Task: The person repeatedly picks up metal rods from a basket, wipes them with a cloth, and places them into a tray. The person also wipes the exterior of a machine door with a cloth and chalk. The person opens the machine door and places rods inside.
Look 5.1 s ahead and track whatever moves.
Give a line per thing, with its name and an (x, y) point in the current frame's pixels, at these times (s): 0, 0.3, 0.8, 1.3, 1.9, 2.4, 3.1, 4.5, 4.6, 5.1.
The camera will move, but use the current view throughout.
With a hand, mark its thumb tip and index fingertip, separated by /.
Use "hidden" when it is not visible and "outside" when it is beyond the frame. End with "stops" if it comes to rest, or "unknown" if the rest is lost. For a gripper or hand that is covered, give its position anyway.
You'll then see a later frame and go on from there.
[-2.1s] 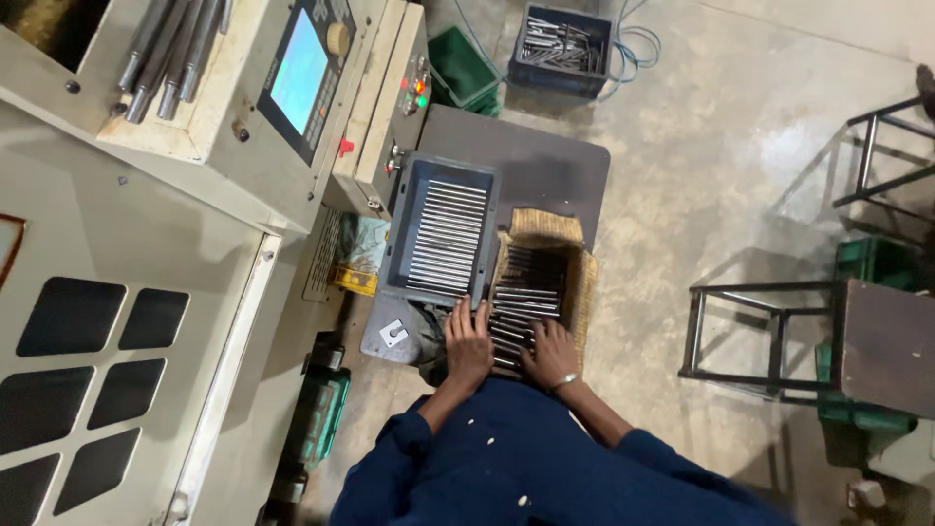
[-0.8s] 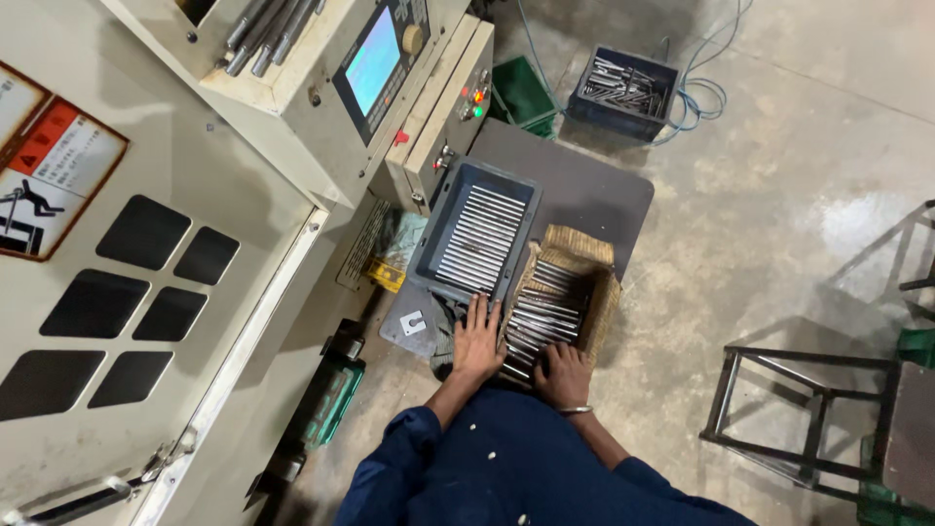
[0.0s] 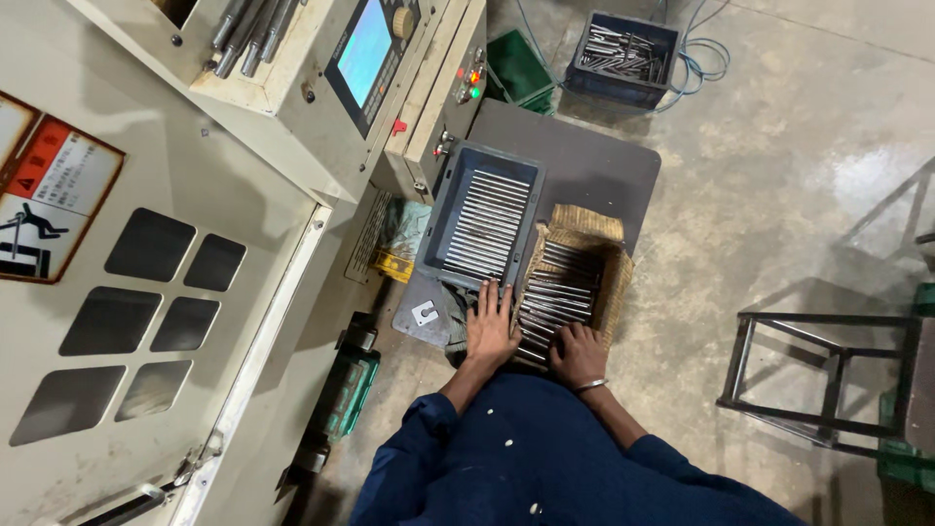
left hand: (515, 328)/(506, 283) (516, 328)/(507, 283) (515, 322)/(505, 279) (519, 323)/(508, 280) (519, 323)/(503, 284) (521, 343)/(505, 317) (470, 445)/(467, 435) outside outside outside
right hand: (552, 345)/(558, 335) (554, 345)/(559, 335) (552, 340)/(557, 331) (555, 340)/(560, 331) (553, 336)/(559, 327) (555, 332)/(562, 325) (542, 321)/(551, 306) (505, 321)/(504, 287) (497, 328)/(494, 294) (518, 314)/(522, 298)

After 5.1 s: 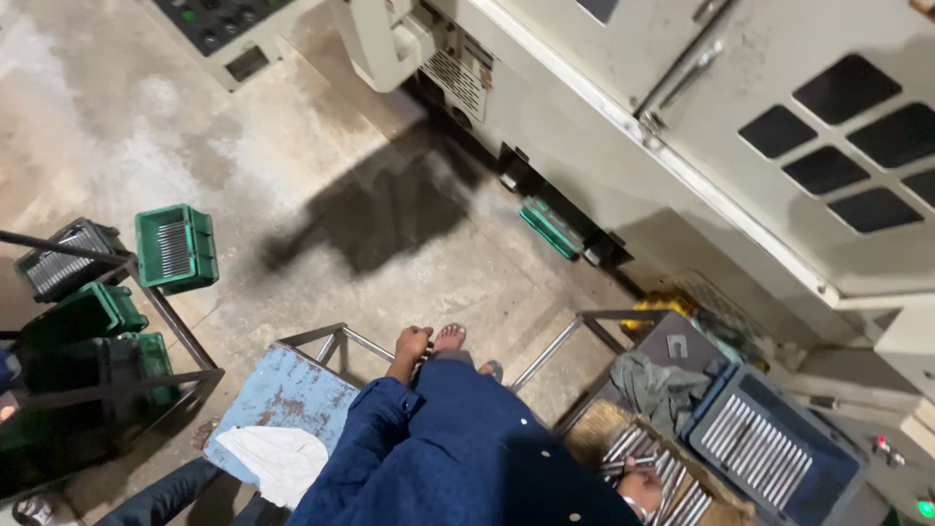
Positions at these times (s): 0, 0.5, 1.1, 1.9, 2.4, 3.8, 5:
dark metal rod: (424, 348) (469, 292) (544, 201) (527, 177) (474, 165) (490, 173) hidden
steel metal rod: hidden (688, 399) (553, 223) (542, 185) (526, 193) (523, 194) (527, 186)
left hand: (436, 322)/(434, 329) (463, 279)/(465, 284) (558, 216)/(566, 191) (543, 182)/(549, 169) (480, 154)/(477, 160) (501, 161)/(499, 167) (490, 159)/(495, 168)
right hand: (630, 442)/(642, 453) (679, 386)/(693, 375) (558, 208)/(548, 208) (551, 172)/(535, 163) (532, 183)/(523, 174) (529, 181)/(507, 164) (529, 173)/(494, 160)

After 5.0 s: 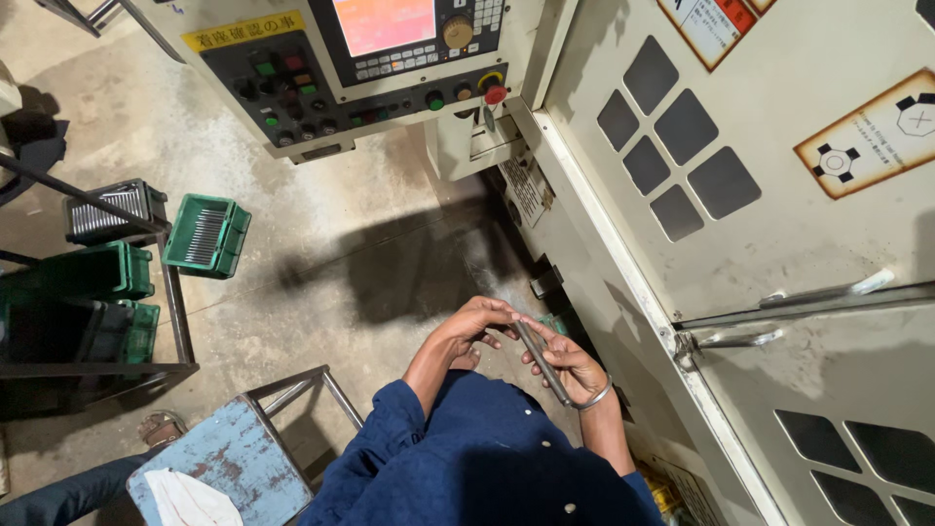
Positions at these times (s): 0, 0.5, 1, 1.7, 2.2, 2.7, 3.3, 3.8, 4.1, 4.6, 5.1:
dark metal rod: hidden hidden hidden hidden (558, 379) (544, 397) (528, 356) (625, 318) (706, 296) (704, 315) (735, 308)
steel metal rod: (542, 362) (544, 360) (549, 361) (547, 365) (570, 384) (555, 414) (601, 453) (647, 396) (703, 372) (674, 352) (680, 345)
left hand: (517, 315)/(520, 323) (517, 315)/(523, 322) (521, 314)/(528, 321) (523, 306)/(536, 321) (583, 349)/(591, 369) (581, 383)/(593, 392) (571, 347)/(577, 354) (671, 313)/(682, 309) (738, 298)/(762, 277) (724, 328)/(737, 316) (744, 330)/(771, 314)
right hand: (547, 356)/(521, 317) (549, 350)/(526, 318) (554, 351)/(531, 316) (552, 358)/(533, 319) (572, 376)/(591, 348) (557, 409)/(591, 390) (621, 445)/(619, 435) (667, 392)/(683, 385) (693, 360)/(758, 382) (651, 333)/(677, 314) (655, 346)/(668, 324)

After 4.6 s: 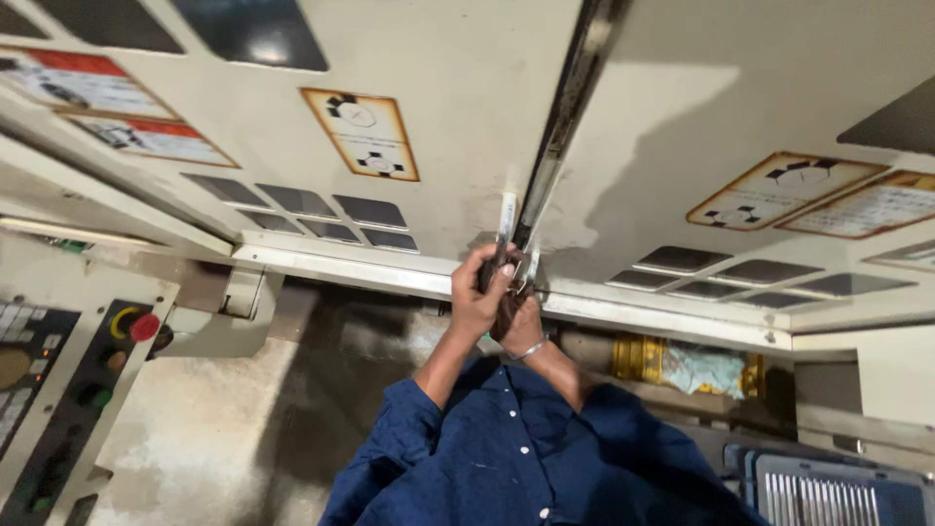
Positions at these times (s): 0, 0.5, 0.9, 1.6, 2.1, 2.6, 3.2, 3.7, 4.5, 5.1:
dark metal rod: (488, 273) (494, 253) (498, 454) (424, 453) (515, 522) outside outside outside outside outside
steel metal rod: (516, 298) (517, 282) (513, 351) (505, 482) outside outside outside outside outside outside
left hand: (509, 267)/(507, 248) (516, 261)/(517, 232) (510, 469)/(527, 451) (435, 405)/(448, 404) (533, 471)/(541, 472) (524, 484)/(536, 486) (390, 500)/(403, 502) outside outside outside
right hand: (490, 301)/(486, 274) (507, 299)/(494, 279) (490, 433)/(501, 391) (500, 480)/(517, 431) outside/(539, 481) outside/(540, 485) outside/(407, 518) outside outside outside

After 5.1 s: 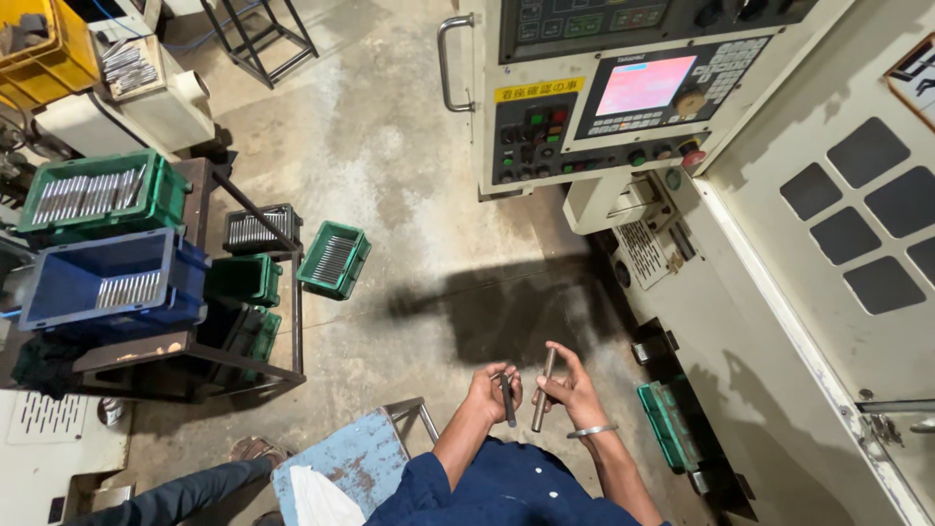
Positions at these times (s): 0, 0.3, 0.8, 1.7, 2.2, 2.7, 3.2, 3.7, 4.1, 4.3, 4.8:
dark metal rod: (507, 399) (523, 400) (529, 391) (514, 402) (516, 405) (524, 407) (528, 398) (528, 405) (530, 395) (532, 397) (551, 417)
steel metal rod: (544, 389) (545, 394) (546, 396) (540, 400) (541, 401) (547, 404) (543, 405) (547, 406) (548, 394) (552, 391) (596, 417)
left hand: (506, 358)/(514, 365) (525, 358)/(531, 365) (534, 357)/(543, 366) (517, 359)/(526, 366) (517, 364)/(524, 371) (529, 366)/(536, 375) (533, 368)/(542, 377) (534, 368)/(542, 374) (538, 363)/(544, 371) (545, 358)/(554, 366) (576, 386)/(582, 397)
right hand: (539, 380)/(547, 344) (541, 386)/(549, 345) (540, 388)/(552, 348) (537, 390)/(541, 354) (542, 396)/(545, 355) (550, 404)/(559, 357) (543, 408)/(558, 359) (545, 406)/(562, 361) (544, 396)/(567, 353) (546, 393)/(575, 352) (593, 417)/(633, 391)

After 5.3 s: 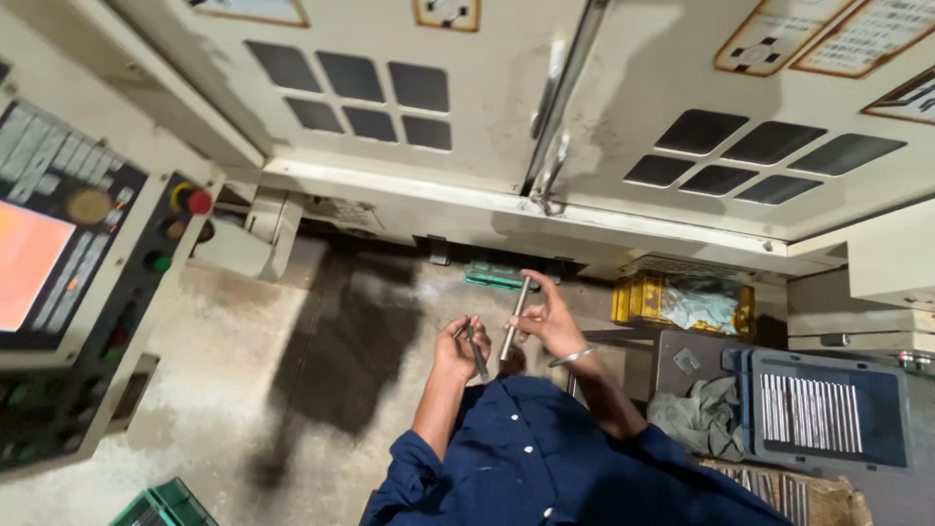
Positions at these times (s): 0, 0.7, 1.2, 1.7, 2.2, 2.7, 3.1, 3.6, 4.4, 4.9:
dark metal rod: (476, 352) (496, 208) (527, 160) (515, 180) (522, 167) (521, 167) (520, 166) (521, 167) (517, 176) (455, 276)
steel metal rod: (514, 317) (562, 230) (547, 199) (536, 211) hidden hidden hidden hidden (532, 223) (590, 400)
left hand: (465, 312)/(477, 314) (508, 171)/(513, 156) (552, 160)/(551, 147) (538, 175)/(536, 164) (539, 164)/(539, 152) (541, 163)/(543, 152) (542, 162)/(544, 153) (542, 162)/(545, 152) (535, 179)/(537, 153) (462, 231)/(486, 232)
right hand: (514, 322)/(525, 274) (558, 232)/(595, 190) (517, 210)/(538, 165) (507, 218)/(514, 192) (510, 212)/(517, 179) (512, 214)/(516, 184) (513, 207)/(515, 184) (514, 211)/(516, 187) (522, 234)/(533, 202) (585, 391)/(635, 401)

